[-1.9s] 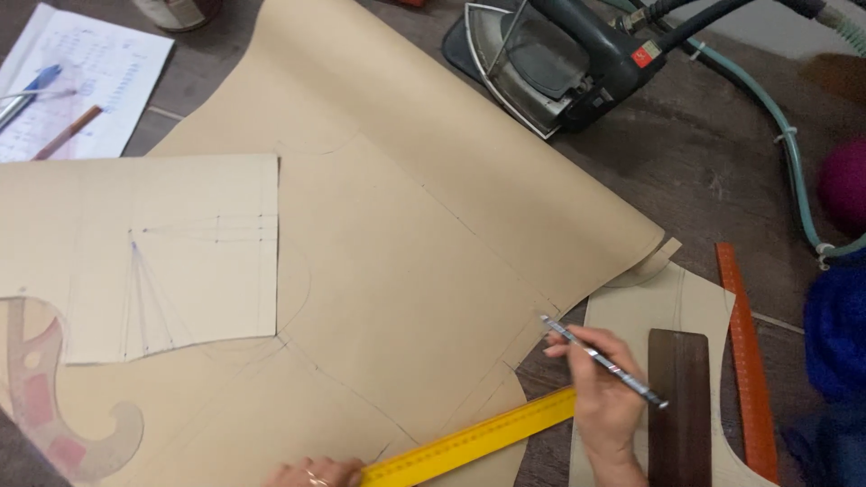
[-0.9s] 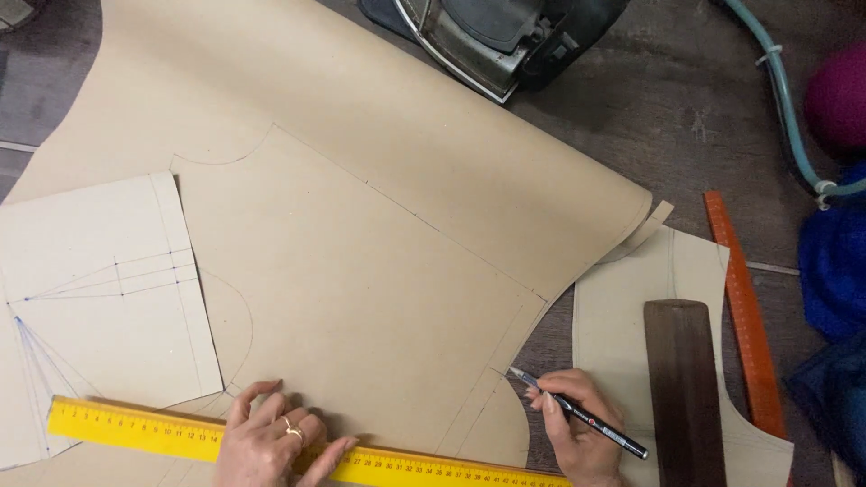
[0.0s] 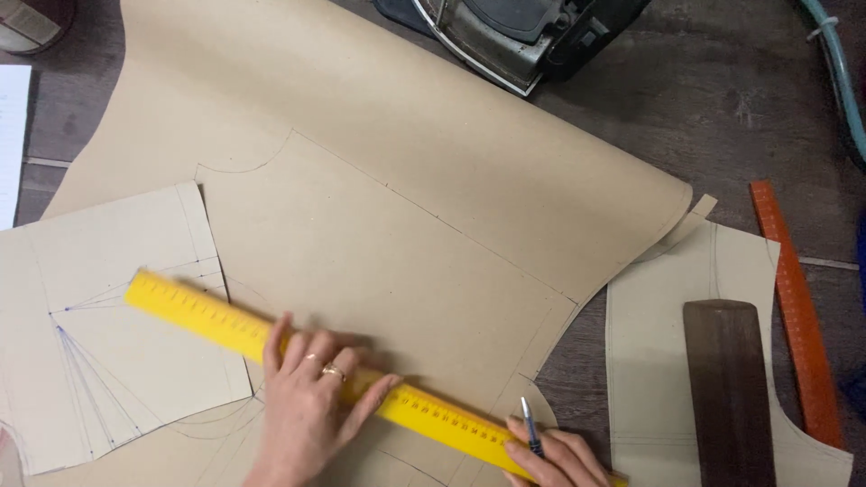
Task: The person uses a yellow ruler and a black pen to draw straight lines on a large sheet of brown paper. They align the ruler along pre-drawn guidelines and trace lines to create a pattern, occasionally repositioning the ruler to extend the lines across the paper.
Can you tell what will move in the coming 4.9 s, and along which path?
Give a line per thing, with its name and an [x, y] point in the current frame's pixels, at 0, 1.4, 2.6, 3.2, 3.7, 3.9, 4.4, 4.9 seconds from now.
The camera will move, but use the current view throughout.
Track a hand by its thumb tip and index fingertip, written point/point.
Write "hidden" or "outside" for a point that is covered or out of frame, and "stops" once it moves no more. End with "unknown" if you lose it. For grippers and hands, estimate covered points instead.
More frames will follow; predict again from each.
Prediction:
yellow ruler: [379, 392] [396, 362] [397, 362] [412, 347] [425, 343] stops
black pen: [534, 441] [549, 434] [548, 435] [564, 436] [577, 435] stops
left hand: [394, 375]/[364, 360] [408, 359]/[366, 311] [407, 357]/[368, 312] [413, 364]/[364, 309] [418, 360]/[385, 305] stops
right hand: [508, 463]/[508, 439] [520, 453]/[529, 437] [521, 453]/[527, 436] [532, 443]/[540, 434] [546, 439]/[553, 429] [545, 440]/[552, 429] [547, 437]/[551, 427] [550, 432]/[557, 418]

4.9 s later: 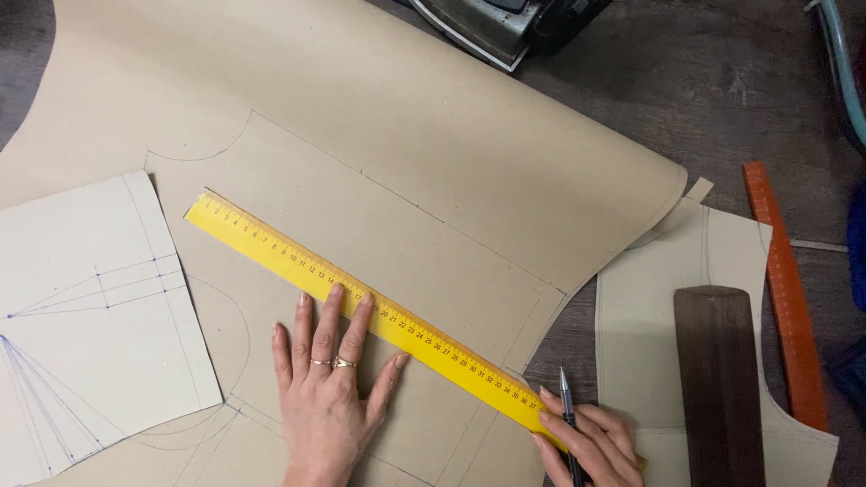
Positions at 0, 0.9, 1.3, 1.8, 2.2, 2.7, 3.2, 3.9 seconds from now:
black pen: [571, 423] [572, 423] [572, 422] [573, 423] [573, 422] [573, 422] [574, 423] [591, 422]
left hand: [402, 355]/[365, 299] [403, 353]/[365, 299] [402, 353]/[365, 300] [403, 353]/[366, 301] [403, 352]/[366, 300] [404, 351]/[368, 300] [404, 352]/[369, 299] [433, 353]/[370, 296]
right hand: [539, 424]/[545, 409] [537, 422]/[547, 408] [536, 429]/[545, 411] [536, 424]/[544, 409] [538, 422]/[544, 410] [539, 423]/[547, 410] [541, 421]/[547, 411] [576, 428]/[558, 398]

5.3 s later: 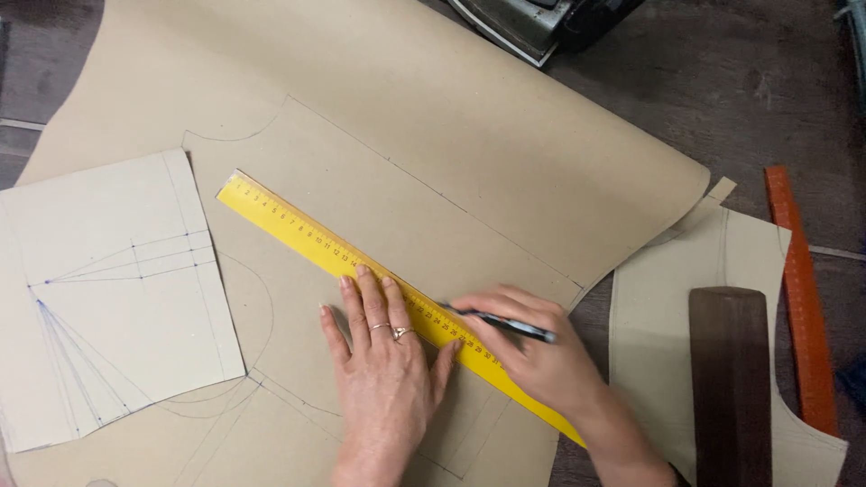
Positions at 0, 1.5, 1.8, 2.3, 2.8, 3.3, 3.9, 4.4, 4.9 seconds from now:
yellow ruler: [430, 322] [432, 354] [441, 351] outside [416, 444] [418, 435] [427, 428] [433, 425] [436, 425]
black pen: [501, 322] [582, 390] [586, 383] [571, 320] [548, 291] [546, 296] [550, 295] [553, 288] [543, 272]
left hand: [457, 340]/[386, 278] [456, 381]/[415, 332] [464, 398]/[429, 336] [470, 460]/[486, 416] [421, 458]/[395, 433] [422, 457]/[394, 424] [434, 458]/[415, 419] stops
right hand: [470, 319]/[456, 309] [564, 425]/[551, 391] [565, 414]/[559, 393] [576, 388]/[541, 347] [515, 295]/[499, 282] [510, 301]/[497, 296] [511, 301]/[503, 290] [518, 296]/[515, 293] [505, 288]/[494, 270]

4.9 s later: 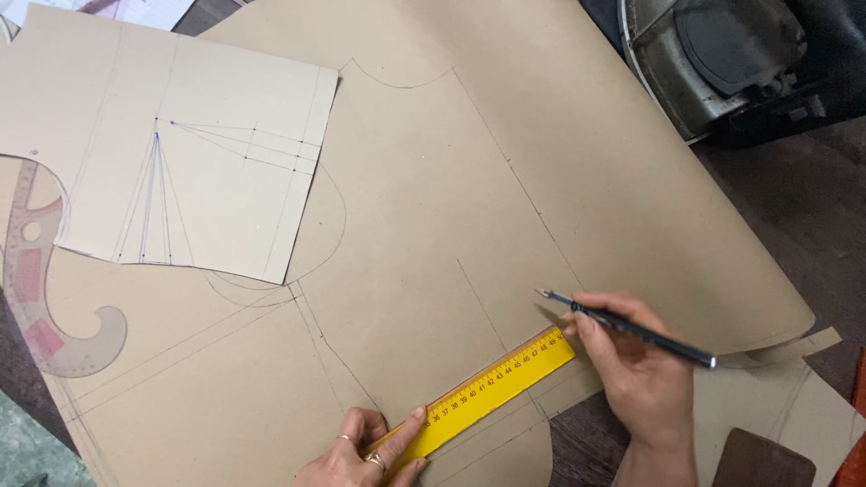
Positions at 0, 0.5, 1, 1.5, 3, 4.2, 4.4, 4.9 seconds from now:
black pen: [626, 327] [620, 315] [620, 320] [619, 319] [591, 324] [561, 330] [561, 329] [637, 326]
right hand: [579, 325]/[576, 304] [578, 317]/[570, 313] [576, 320]/[568, 315] [575, 321]/[567, 318] [553, 329]/[549, 338] [525, 339]/[524, 351] [526, 336]/[525, 348] [578, 316]/[565, 309]

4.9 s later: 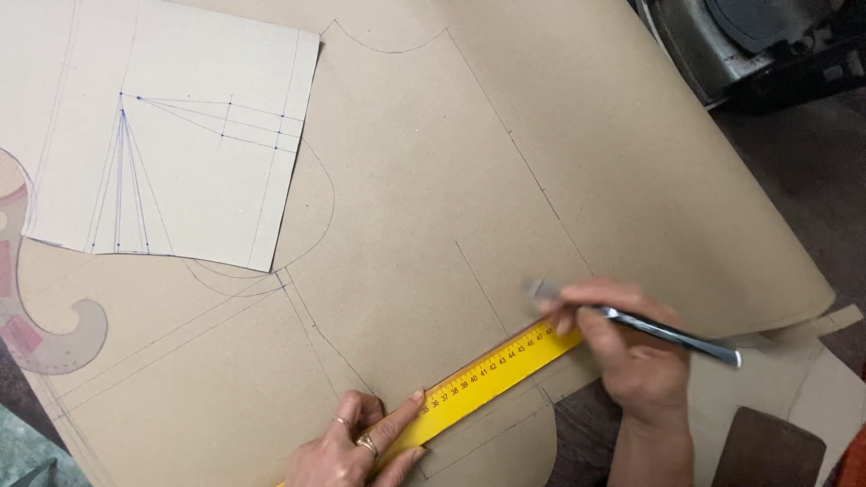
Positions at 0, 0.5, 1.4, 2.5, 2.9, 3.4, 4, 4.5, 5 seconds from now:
yellow ruler: [430, 411] [331, 381] [477, 353] [479, 348] [480, 349] [482, 353] [478, 350] [477, 347] [489, 334]
black pen: [639, 322] [506, 463] outside outside outside [602, 477] [566, 409] [615, 486] outside
left hand: [417, 450]/[413, 394] [448, 459]/[473, 437] [501, 404]/[470, 296] [500, 396]/[482, 301] [504, 395]/[483, 300] [504, 399]/[482, 304] [502, 396]/[481, 302] [502, 396]/[481, 301] [518, 386]/[496, 288]
right hand: [575, 310]/[561, 303] outside/[470, 455] [532, 477]/[554, 466] [533, 474]/[563, 461] [534, 474]/[561, 463] [575, 446]/[561, 398] [542, 390]/[525, 371] [586, 457]/[563, 438] [554, 480]/[579, 457]

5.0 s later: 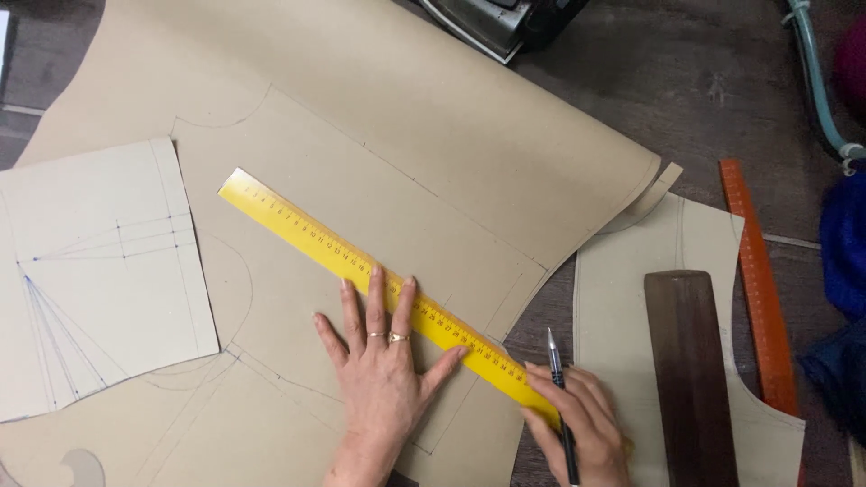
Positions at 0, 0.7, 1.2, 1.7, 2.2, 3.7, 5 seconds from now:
yellow ruler: [425, 317] [434, 297] [435, 296] [435, 295] [434, 297] [415, 338] [434, 337]
black pen: [562, 406] [570, 393] [570, 392] [569, 392] [568, 366] [565, 395] [501, 399]
left hand: [466, 345]/[410, 279] [474, 326]/[417, 262] [474, 327]/[417, 262] [473, 326]/[417, 262] [473, 330]/[416, 263] [431, 345]/[404, 302] [403, 357]/[377, 359]
right hand: [526, 404]/[533, 377] [531, 384]/[543, 366] [533, 383]/[543, 366] [533, 382]/[543, 365] [541, 345]/[523, 316] [537, 391]/[525, 370] [489, 399]/[475, 364]

